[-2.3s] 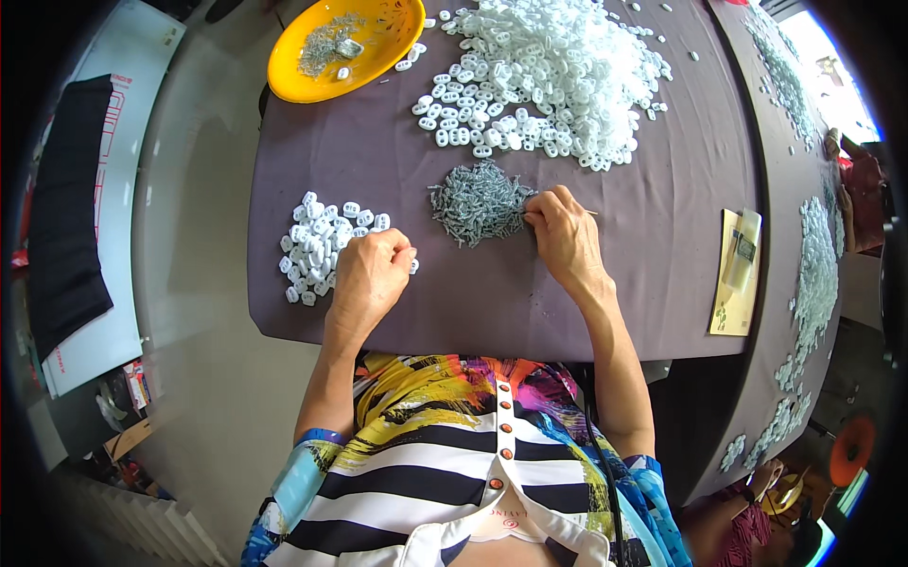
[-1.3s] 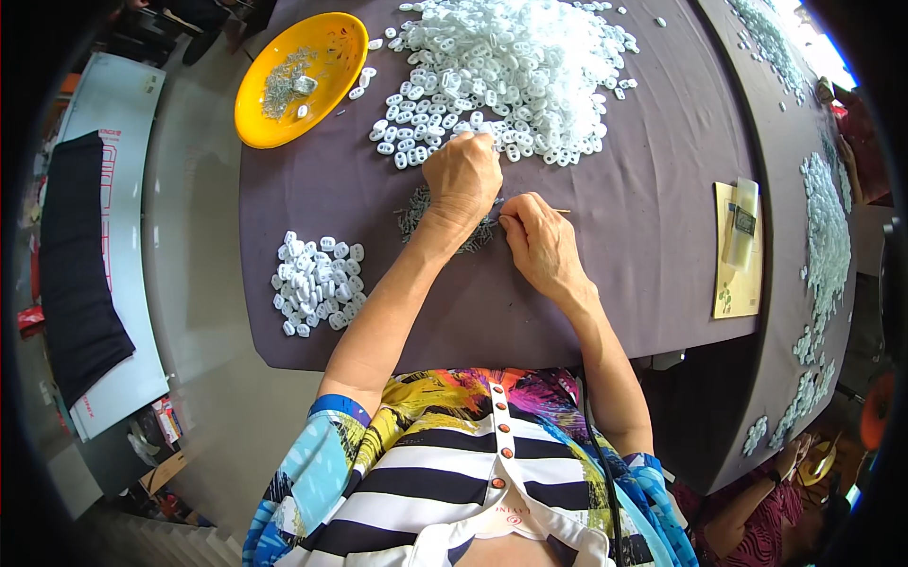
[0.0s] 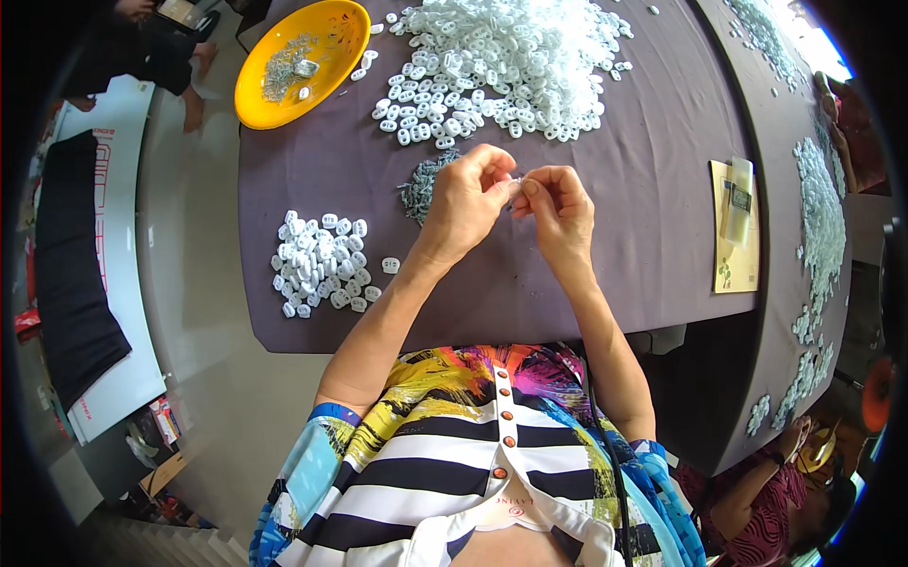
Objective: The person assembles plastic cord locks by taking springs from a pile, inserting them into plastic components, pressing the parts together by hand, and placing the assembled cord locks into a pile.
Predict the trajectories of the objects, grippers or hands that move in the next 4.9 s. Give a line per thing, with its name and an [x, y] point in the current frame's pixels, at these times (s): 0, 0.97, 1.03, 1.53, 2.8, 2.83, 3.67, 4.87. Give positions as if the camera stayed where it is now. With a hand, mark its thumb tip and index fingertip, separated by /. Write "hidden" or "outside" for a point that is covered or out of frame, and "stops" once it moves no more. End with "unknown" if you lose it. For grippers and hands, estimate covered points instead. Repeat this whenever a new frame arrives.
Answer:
white cord lock plunger: [514, 184] [506, 214] [506, 215] [508, 218] [501, 213] [502, 213] [486, 210] [484, 212]
small metal spring: [521, 180] [509, 208] [509, 208] [508, 209] [503, 207] [504, 206] hidden hidden
left hand: [514, 180]/[513, 177] [501, 210]/[503, 211] [501, 211]/[501, 212] [504, 216]/[507, 216] [495, 209]/[498, 212] [494, 210]/[498, 213] [477, 205]/[483, 206] [476, 206]/[481, 206]
right hand: [527, 183]/[528, 185] [521, 211]/[511, 197] [521, 212]/[512, 196] [523, 212]/[514, 196] [517, 213]/[510, 192] [517, 213]/[511, 191] [522, 127]/[526, 122] [510, 165]/[497, 153]

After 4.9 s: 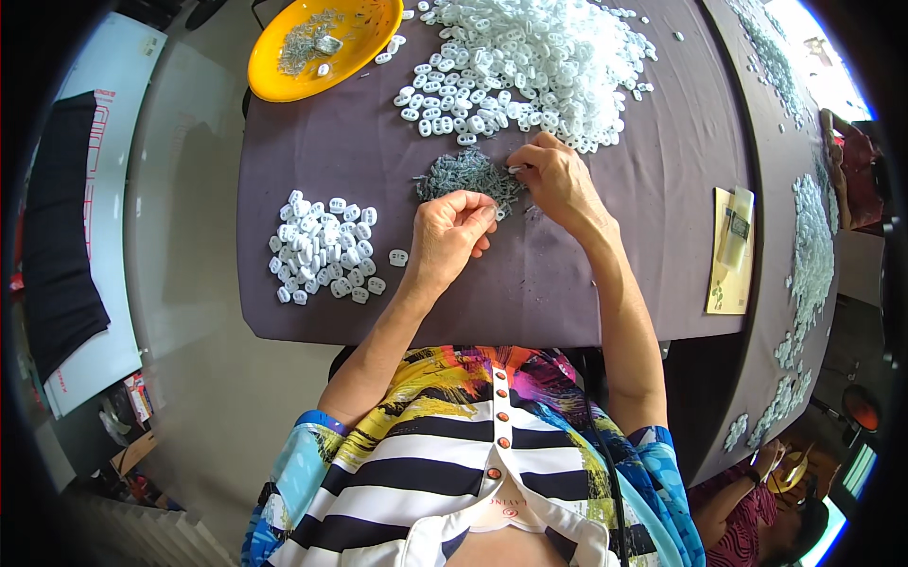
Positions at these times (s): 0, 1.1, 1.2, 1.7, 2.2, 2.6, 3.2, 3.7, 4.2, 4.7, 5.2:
white cord lock housing: [515, 169] [525, 213] [526, 213] [534, 206] [528, 207] [524, 210] [514, 213] [517, 214] [511, 214] [514, 221] [512, 222]
white cord lock plunger: [499, 214] [516, 215] [517, 216] [517, 224] [517, 227] [516, 225] [512, 222] [510, 221] hidden hidden hidden
left hand: [493, 207]/[496, 208] [507, 206]/[513, 204] [508, 209]/[514, 207] [510, 215]/[515, 217] [512, 220]/[514, 220] [509, 219]/[511, 225] [510, 214]/[514, 212] [510, 204]/[514, 208] [506, 207]/[514, 208] [505, 210]/[510, 219] [504, 216]/[507, 228]
right hand: [527, 170]/[515, 157] [529, 218]/[520, 203] [533, 216]/[523, 200] [540, 211]/[535, 189] [537, 212]/[535, 197] [535, 213]/[531, 199] [523, 219]/[518, 201] [525, 221]/[518, 197] [505, 232]/[506, 200] [506, 232]/[508, 204] [505, 233]/[507, 209]

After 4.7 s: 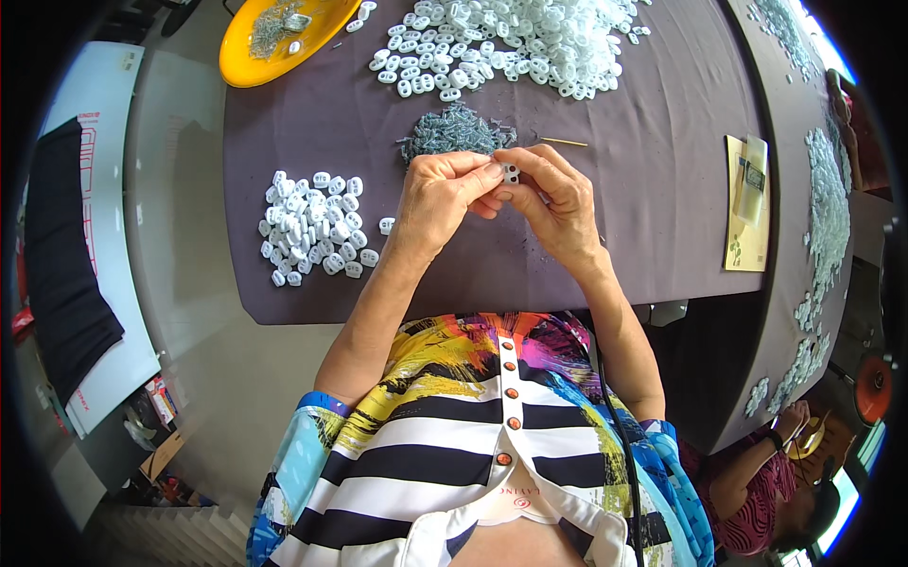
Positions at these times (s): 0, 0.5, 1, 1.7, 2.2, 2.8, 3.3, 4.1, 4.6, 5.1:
white cord lock housing: [509, 174] [509, 176] [507, 180] [403, 216] stops
left hand: [498, 164]/[506, 173] [499, 171]/[504, 184] [494, 177]/[502, 189] [397, 208]/[395, 215] [402, 197]/[392, 201] [471, 115]/[463, 113] [486, 82]/[481, 74] [502, 104]/[502, 109] [503, 120]/[491, 122] [504, 87]/[489, 84]
right hand: [502, 188]/[501, 157] [502, 189]/[501, 162] [504, 187]/[498, 167] [540, 144]/[536, 134] [509, 119]/[507, 119] [512, 125]/[512, 122] [519, 124]/[512, 114] [517, 110]/[508, 105] [527, 112]/[527, 107] [536, 112]/[538, 108]

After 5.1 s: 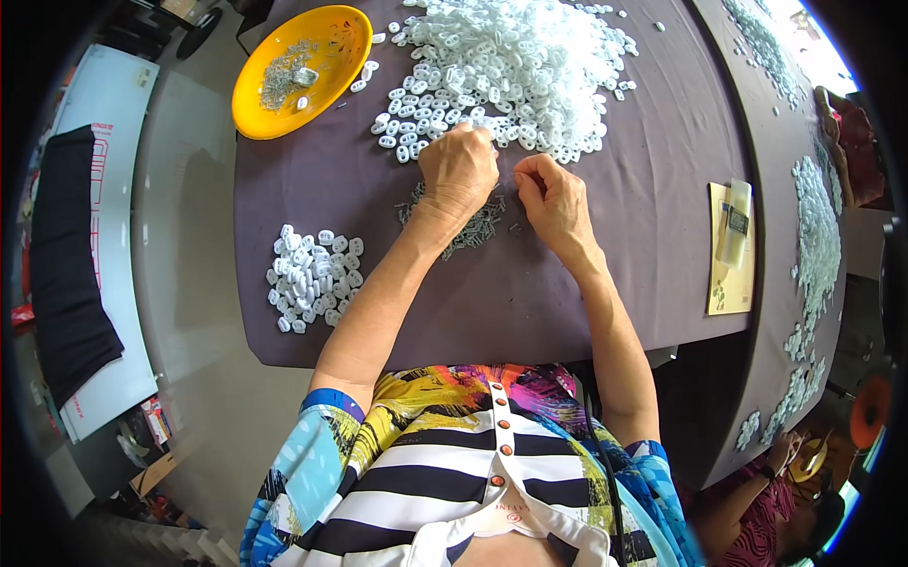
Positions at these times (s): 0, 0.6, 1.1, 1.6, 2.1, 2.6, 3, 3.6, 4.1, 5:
white cord lock plunger: hidden [512, 184] [502, 216] [496, 228] [493, 232] [492, 232] [494, 234] [496, 230] [490, 226] [456, 220]
small metal spring: hidden hidden [508, 216] [502, 226] [498, 231] [498, 234] [498, 234] [500, 231] [495, 229] hidden
left hand: [494, 152]/[481, 148] [503, 183]/[508, 179] [504, 219]/[505, 206] [489, 227]/[493, 229] [488, 234]/[487, 231] [490, 237]/[491, 232] [490, 236]/[491, 232] [493, 230]/[493, 227] [489, 230]/[489, 229] [456, 222]/[458, 225]
right hand: [523, 177]/[525, 174] [528, 172]/[525, 175] [515, 216]/[513, 211] [517, 224]/[509, 219] [514, 227]/[504, 224] [515, 230]/[503, 229] [511, 231]/[502, 231] [509, 234]/[501, 233] [505, 229]/[499, 224] [489, 156]/[482, 144]

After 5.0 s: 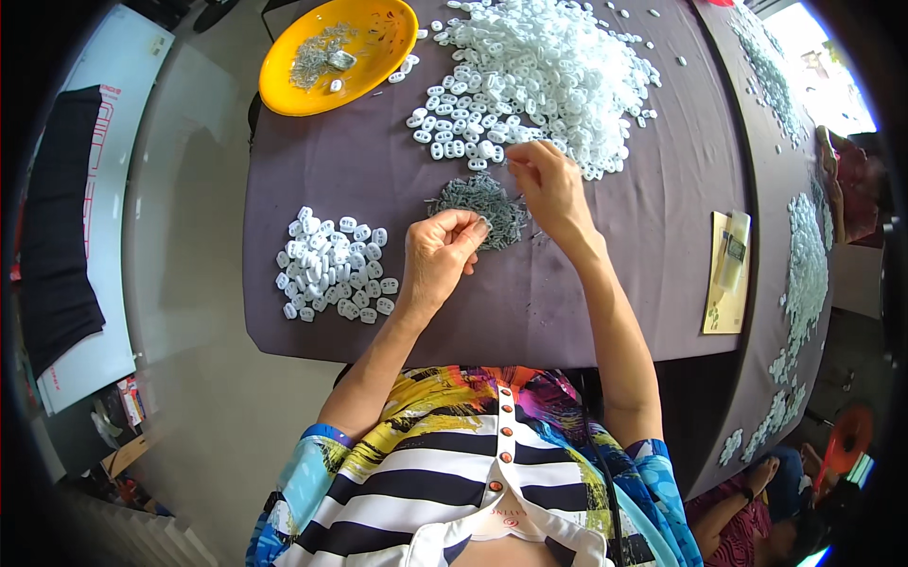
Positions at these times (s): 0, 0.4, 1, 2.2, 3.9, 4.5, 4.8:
white cord lock plunger: [485, 223] [479, 222] [522, 231] [531, 239] [527, 238] hidden hidden
white cord lock housing: hidden [492, 153] [551, 213] [535, 244] [532, 232] stops
left hand: [486, 224]/[486, 227] [474, 219]/[477, 225] [516, 230]/[519, 230] [524, 234]/[529, 235] [528, 237]/[529, 235] [530, 235]/[532, 238] [530, 229]/[534, 234]
right hand: [520, 165]/[516, 152] [493, 154]/[498, 146] [550, 217]/[543, 193] [535, 253]/[535, 235] [540, 239]/[536, 223] [539, 245]/[536, 221] [533, 250]/[532, 220]

